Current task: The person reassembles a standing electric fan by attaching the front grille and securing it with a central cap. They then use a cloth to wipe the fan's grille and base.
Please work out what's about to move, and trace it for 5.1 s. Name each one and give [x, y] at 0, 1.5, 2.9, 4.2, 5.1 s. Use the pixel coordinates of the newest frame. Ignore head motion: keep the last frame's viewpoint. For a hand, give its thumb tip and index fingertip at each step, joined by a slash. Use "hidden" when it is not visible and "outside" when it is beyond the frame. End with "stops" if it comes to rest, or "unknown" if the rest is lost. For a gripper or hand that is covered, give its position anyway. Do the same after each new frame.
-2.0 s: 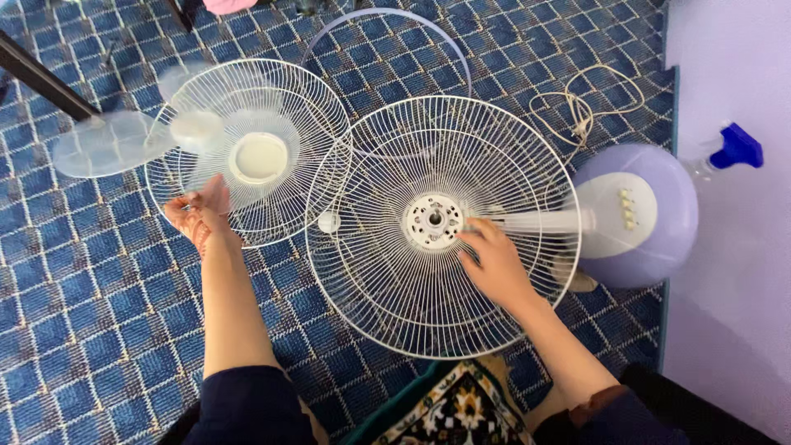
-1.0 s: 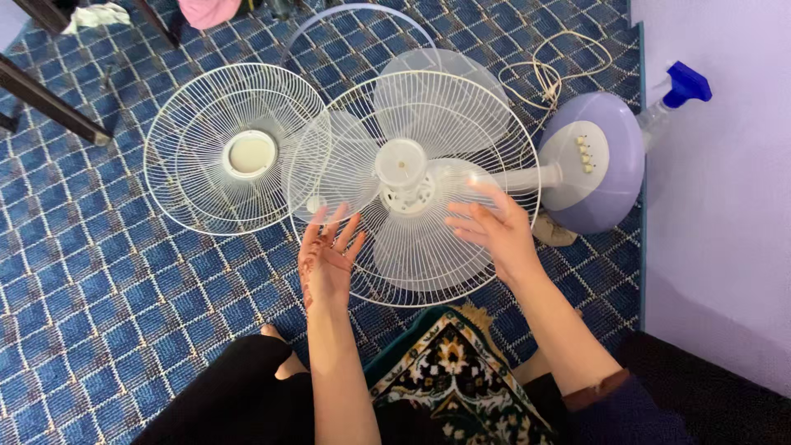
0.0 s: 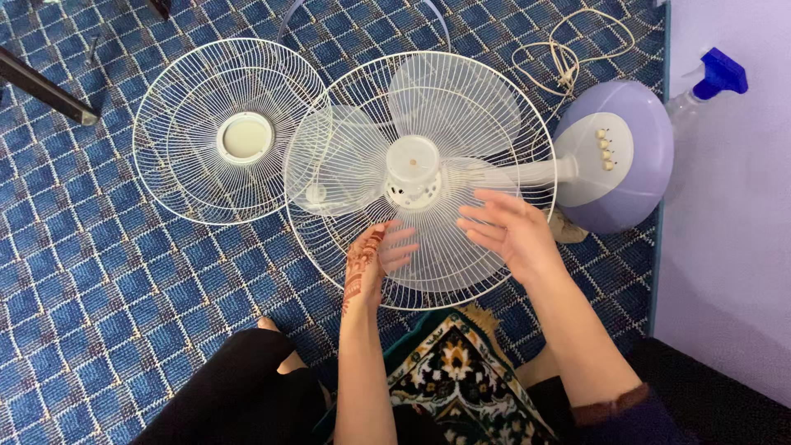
left hand: [382, 221]/[396, 219] [396, 224]/[396, 209] [372, 171]/[406, 155] stops
right hand: [493, 203]/[478, 194] [475, 193]/[523, 140] [423, 179]/[403, 122] [415, 185]/[397, 137] [416, 187]/[396, 141]

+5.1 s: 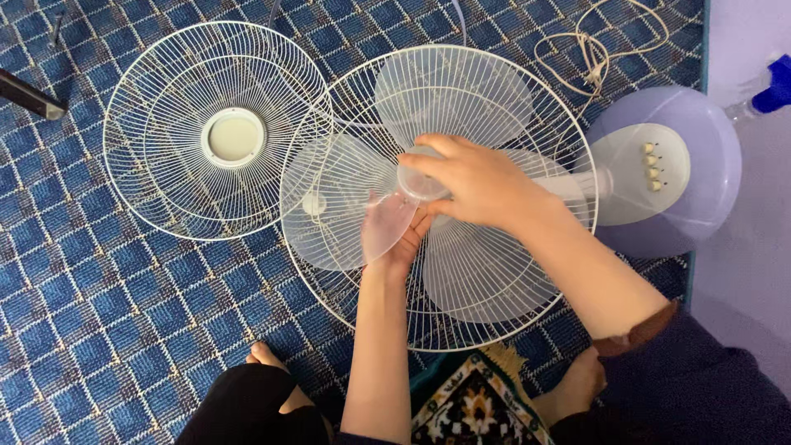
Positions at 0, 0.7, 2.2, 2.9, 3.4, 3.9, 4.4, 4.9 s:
translucent three-blade fan propeller: [423, 176] [426, 183] [425, 200] [425, 201] [419, 184] [419, 186] [432, 191] [430, 185]
small white blade cap: [314, 203] [314, 203] [302, 200] [280, 266] [223, 221] [299, 197] [426, 155] [443, 155]
left hand: [369, 191]/[413, 177] [358, 214]/[401, 195] [322, 208]/[326, 208] [281, 268]/[273, 262] [232, 226]/[216, 218] [306, 202]/[290, 186] [440, 163]/[430, 127] [421, 209]/[391, 167]
right hand: [427, 215]/[405, 161] [429, 220]/[410, 159] [463, 201]/[388, 187] [446, 224]/[410, 180] [406, 203]/[427, 148] [424, 208]/[414, 154] [429, 166]/[421, 122] [440, 178]/[433, 147]

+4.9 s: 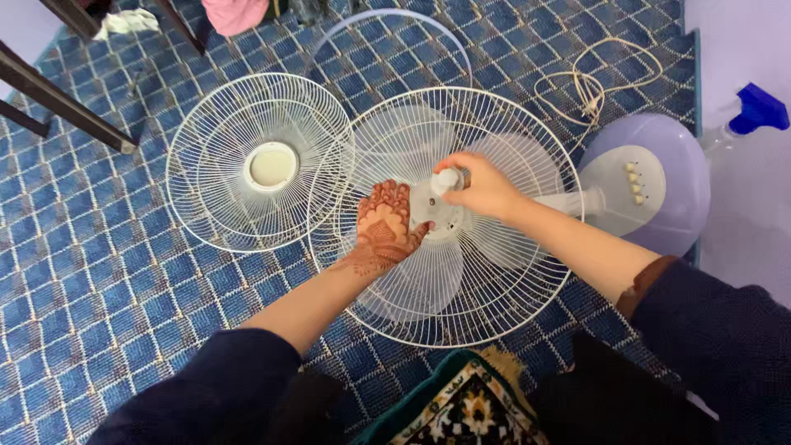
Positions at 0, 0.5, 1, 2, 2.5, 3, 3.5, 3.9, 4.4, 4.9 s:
small white blade cap: [447, 179] [435, 189] [425, 194] stops
left hand: [430, 228]/[403, 192] [436, 229]/[409, 180] stops
right hand: [446, 200]/[439, 173] [439, 202]/[426, 180] [432, 196]/[415, 189] [428, 201]/[424, 182] [431, 202]/[413, 187] [423, 209]/[422, 177] [431, 205]/[425, 179] [425, 206]/[421, 185] [434, 201]/[435, 177] [427, 206]/[429, 183]

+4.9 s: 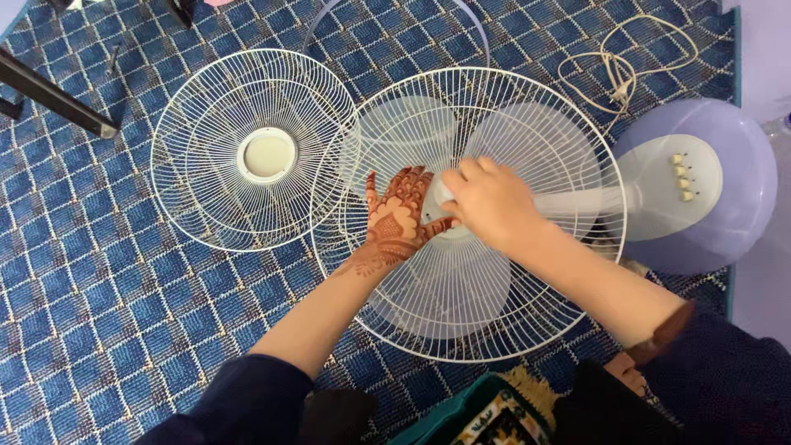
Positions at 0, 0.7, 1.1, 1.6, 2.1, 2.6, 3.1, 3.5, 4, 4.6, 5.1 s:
small white blade cap: [450, 190] [449, 193] [455, 196] [451, 196] [454, 206] [456, 199] [456, 193] stops
right hand: [447, 208]/[451, 183] [443, 203]/[444, 182] [457, 189]/[458, 165] [447, 200]/[448, 180] [453, 227]/[436, 214] [455, 209]/[446, 199] [450, 207]/[460, 178] [449, 206]/[462, 179] [453, 212]/[453, 187] [480, 177]/[479, 153] [464, 190]/[469, 159]

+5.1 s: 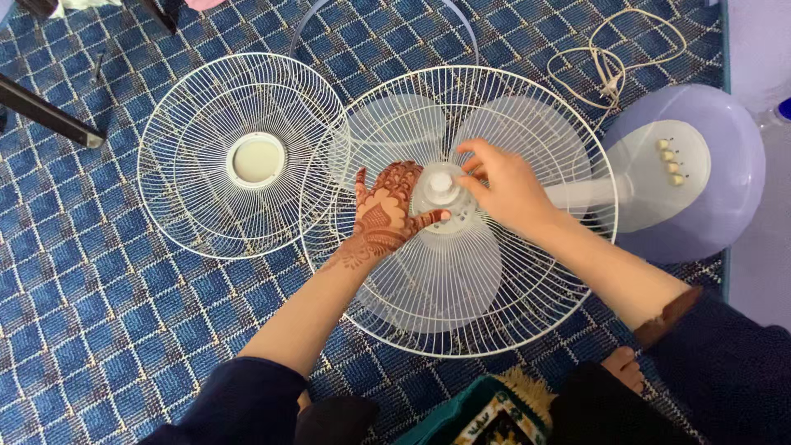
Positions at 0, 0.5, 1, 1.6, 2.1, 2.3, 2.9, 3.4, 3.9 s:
translucent three-blade fan propeller: [442, 195] [444, 194] [447, 195] [455, 199] stops
left hand: [448, 220]/[418, 171] [452, 223]/[424, 168] [457, 219]/[421, 179] [464, 228]/[426, 181] [450, 230]/[430, 173] [448, 230]/[432, 172] [470, 229]/[427, 186] [466, 225]/[431, 181] [452, 228]/[431, 167]
right hand: [452, 180]/[457, 150] [431, 197]/[458, 179] [437, 196]/[466, 183] [437, 194]/[471, 189] [437, 193]/[472, 189] [439, 196]/[472, 188] [434, 198]/[467, 197] [433, 198]/[472, 192] [439, 198]/[473, 191]

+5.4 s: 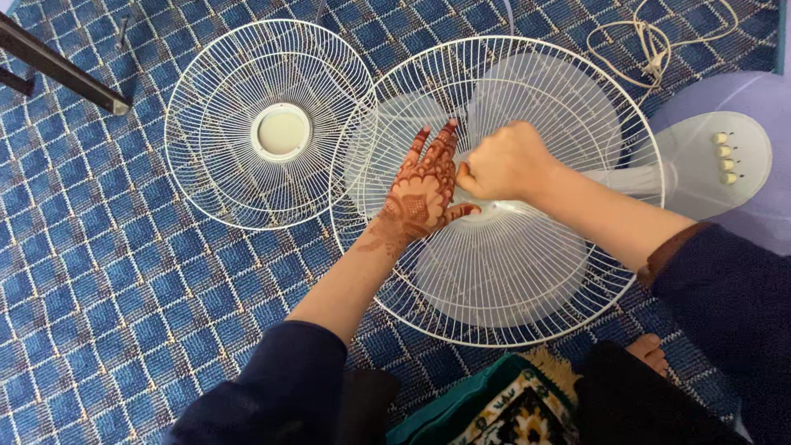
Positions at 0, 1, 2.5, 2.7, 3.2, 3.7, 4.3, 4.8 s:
translucent three-blade fan propeller: [482, 180] [679, 69] stops
purple and white standing fan with rear grille: [578, 183] [556, 170] [604, 58] [629, 64] stops
white wire front grille: [278, 130] [278, 130] [278, 130] [278, 130] [277, 156] [292, 167] [271, 233] [534, 278]
purple plastic grille ring: [414, 27] [414, 27] [414, 27] [414, 27] [414, 27] [400, 72] [583, 239] outside
left hand: [475, 215]/[457, 152] [320, 232]/[378, 240] outside [366, 6]/[376, 8] [327, 254]/[325, 239] [280, 259]/[284, 253] [186, 158]/[165, 189] [486, 189]/[447, 209]
right hand: [466, 167]/[493, 173] [612, 118]/[590, 138] [574, 189]/[524, 204] [520, 225]/[506, 240] [444, 169]/[444, 146] [426, 174]/[427, 167] [610, 273]/[600, 265] unknown

